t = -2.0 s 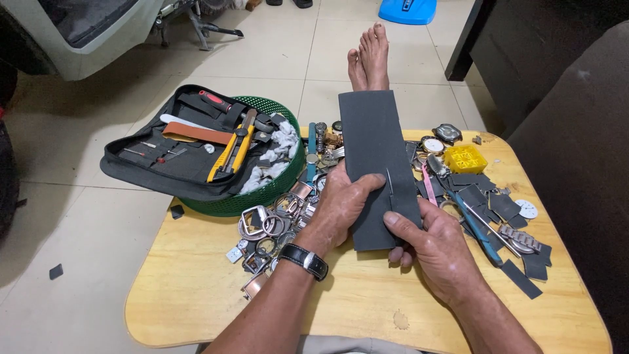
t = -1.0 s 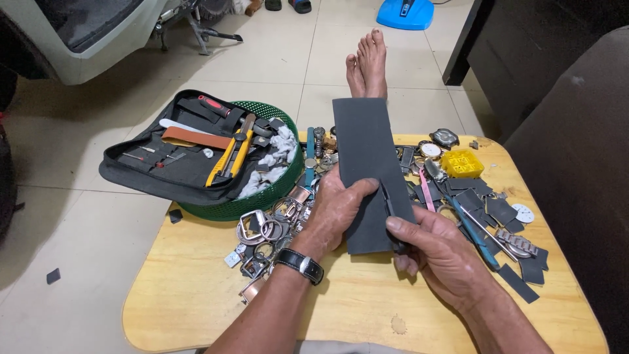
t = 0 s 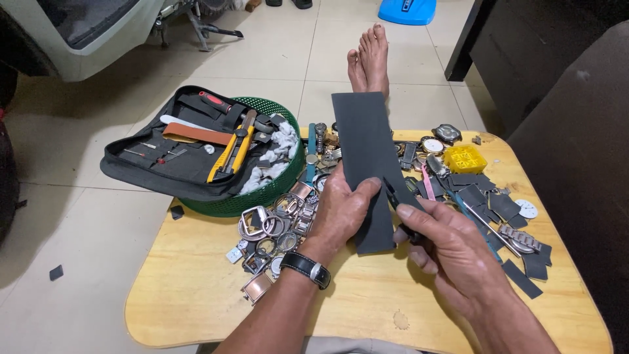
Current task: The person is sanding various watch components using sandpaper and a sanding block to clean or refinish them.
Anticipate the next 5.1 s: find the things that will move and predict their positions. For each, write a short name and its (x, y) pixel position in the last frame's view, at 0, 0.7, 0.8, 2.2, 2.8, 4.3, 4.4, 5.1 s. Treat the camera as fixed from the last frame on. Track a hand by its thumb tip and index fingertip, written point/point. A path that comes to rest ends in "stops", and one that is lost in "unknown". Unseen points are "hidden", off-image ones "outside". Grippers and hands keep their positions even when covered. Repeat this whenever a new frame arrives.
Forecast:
black thread snips: (395, 201) (395, 205) (403, 196) (389, 198) (388, 192) (391, 191) (390, 189) (395, 185)
left hand: (372, 185)/(371, 168) (371, 184)/(368, 160) (370, 184)/(367, 163) (372, 185)/(366, 167) (374, 184)/(375, 175) (374, 170)/(377, 180) (373, 173)/(375, 183) (380, 183)/(380, 189)
right hand: (409, 208)/(407, 206) (405, 216)/(413, 189) (415, 208)/(411, 197) (399, 212)/(394, 206) (390, 212)/(383, 204) (390, 209)/(385, 203) (388, 209)/(383, 203) (394, 202)/(386, 196)

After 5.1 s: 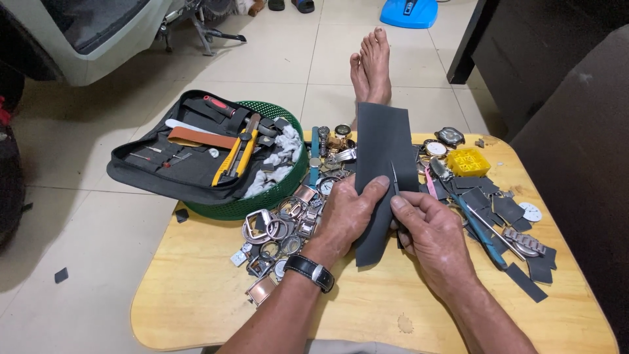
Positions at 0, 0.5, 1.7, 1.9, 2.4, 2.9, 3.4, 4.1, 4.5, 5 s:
large dark sandpaper sheet: (382, 177) (379, 182) (381, 189) (384, 193) (385, 197) (386, 200) (387, 207) (384, 219) (382, 224) (352, 193)
black thread snips: (397, 187) (394, 184) (395, 185) (398, 181) (401, 181) (404, 175) (411, 166) (407, 162) (406, 168) (409, 177)
narrow dark sandpaper strip: hidden hidden hidden hidden hidden hidden hidden hidden (440, 137) (444, 157)
left hand: (383, 185)/(382, 191) (377, 180)/(383, 172) (381, 179)/(384, 185) (386, 184)/(387, 188) (392, 180)/(388, 195) (389, 180)/(388, 196) (395, 188)/(390, 206) (388, 198)/(389, 215) (384, 201)/(386, 217) (359, 173)/(360, 189)
right hand: (397, 204)/(389, 199) (394, 205)/(388, 197) (391, 204)/(389, 198) (395, 201)/(393, 193) (398, 197)/(401, 192) (403, 191)/(403, 186) (408, 181)/(411, 178) (406, 174)/(405, 176) (405, 177)/(403, 178) (404, 178)/(415, 172)

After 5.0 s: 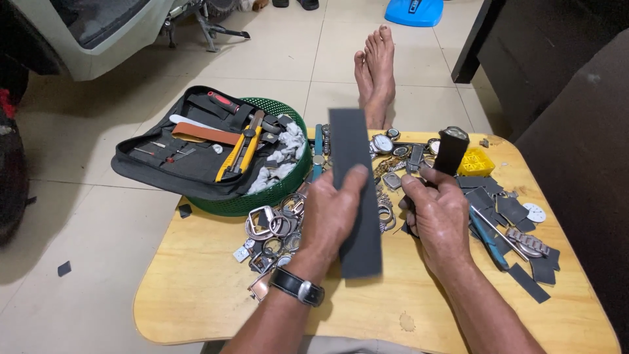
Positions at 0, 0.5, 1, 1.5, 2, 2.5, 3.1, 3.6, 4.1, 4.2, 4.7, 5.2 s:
large dark sandpaper sheet: (356, 193) (258, 141) (231, 139) (225, 126) (226, 122) (226, 123) (213, 142) stops
black thread snips: (413, 177) (400, 180) (397, 180) (398, 179) (400, 179) (401, 179) (470, 180) (452, 181) (415, 200) stops
narrow dark sandpaper strip: (449, 157) (447, 146) (443, 152) (444, 150) (447, 150) (446, 149) (437, 172) (417, 151) (401, 169) (408, 169) (411, 183) (411, 185)
yellow utility knife: (241, 148) (241, 148) (241, 148) (241, 148) (249, 129) (240, 121) (245, 138) stops
left hand: (364, 172)/(364, 188) (260, 130)/(248, 115) (247, 134)/(213, 108) (246, 137)/(232, 131) (252, 147)/(230, 145) (241, 133)/(213, 119) (435, 204)/(410, 196) (390, 184)/(390, 177) (372, 192)/(377, 188) (372, 195)/(378, 191) (374, 200)/(382, 198) (376, 202)/(383, 201)
right hand: (408, 178)/(420, 173) (400, 182)/(418, 179) (397, 183)/(411, 179) (398, 183)/(410, 178) (401, 183)/(410, 181) (403, 184)/(408, 180) (474, 181)/(452, 183) (459, 184)/(439, 190) (421, 203)/(411, 220) (420, 204)/(413, 223) (418, 202)/(410, 223) (423, 198)/(405, 219)

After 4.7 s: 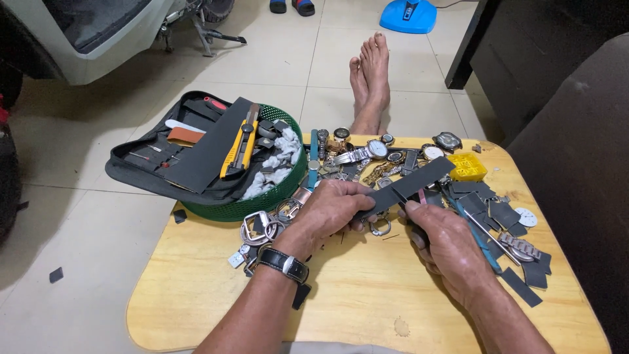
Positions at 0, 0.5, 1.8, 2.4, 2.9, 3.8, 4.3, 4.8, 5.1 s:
black thread snips: (406, 203) (407, 204) (403, 205) (400, 206) (408, 200) (398, 200) (395, 203) (393, 202) (419, 201)
narrow dark sandpaper strip: (405, 187) (405, 189) (401, 190) (392, 201) (375, 218) (389, 190) (389, 193) (381, 204) (392, 191)
short dark sandpaper piece: hidden hidden hidden hidden (430, 185) (430, 185) (430, 185) (419, 200) (412, 210)
left hand: (369, 203)/(377, 202) (371, 206)/(378, 205) (370, 207)/(377, 209) (371, 209)/(377, 211) (378, 208)/(377, 210) (375, 193)/(380, 202) (377, 196)/(379, 204) (375, 201)/(379, 209) (372, 187)/(374, 177)
right hand: (412, 206)/(405, 227) (417, 202)/(399, 223) (411, 203)/(397, 227) (405, 204)/(396, 230) (400, 207)/(402, 216) (404, 200)/(396, 228) (398, 203)/(397, 227) (396, 202)/(397, 225) (427, 186)/(409, 217)

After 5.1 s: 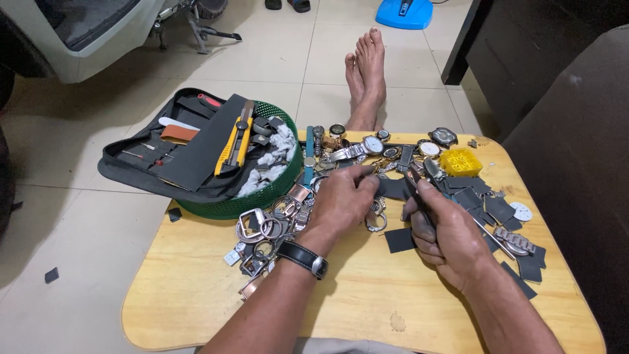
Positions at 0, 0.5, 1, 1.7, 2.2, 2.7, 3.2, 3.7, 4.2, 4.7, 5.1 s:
black thread snips: (418, 197) (427, 197) (429, 197) (450, 195) (431, 198) (405, 192) (403, 191) (400, 190) (404, 190) (424, 195) (424, 203)
short dark sandpaper piece: (411, 205) (399, 221) (403, 230) (413, 222) (390, 176) (393, 177) (397, 177) (385, 189) (384, 180) (381, 179) (379, 181)
left hand: (370, 183)/(373, 172) (402, 236)/(393, 198) (390, 198)/(381, 179) (404, 237)/(399, 223) (370, 182)/(369, 186) (371, 182)/(370, 180) (376, 186)/(377, 183) (379, 186)/(377, 182) (366, 178)/(369, 174) (377, 190)/(380, 166) (358, 186)/(357, 172)
right hand: (425, 181)/(408, 212) (441, 178)/(418, 203) (442, 178)/(419, 205) (474, 177)/(435, 199) (445, 188)/(419, 213) (411, 187)/(397, 215) (409, 186)/(396, 215) (406, 187)/(394, 215) (408, 182)/(400, 212) (437, 177)/(413, 206) (429, 189)/(439, 181)

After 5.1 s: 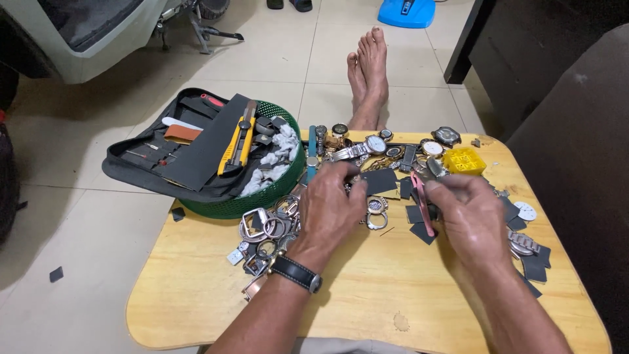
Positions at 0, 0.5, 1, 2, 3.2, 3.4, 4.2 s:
black thread snips: (424, 202) (446, 176) (459, 191) stops
left hand: (357, 185)/(356, 171) (341, 185)/(344, 176) (351, 209)/(352, 199) (328, 216)/(318, 204) (337, 214)/(339, 209) (344, 221)/(340, 216) (360, 207)/(356, 197)
right hand: (428, 188)/(438, 179) (449, 179)/(455, 178) (383, 225)/(390, 220) (346, 239)/(349, 225) (391, 208)/(390, 200) (372, 210)/(386, 192) (385, 200)/(393, 200)

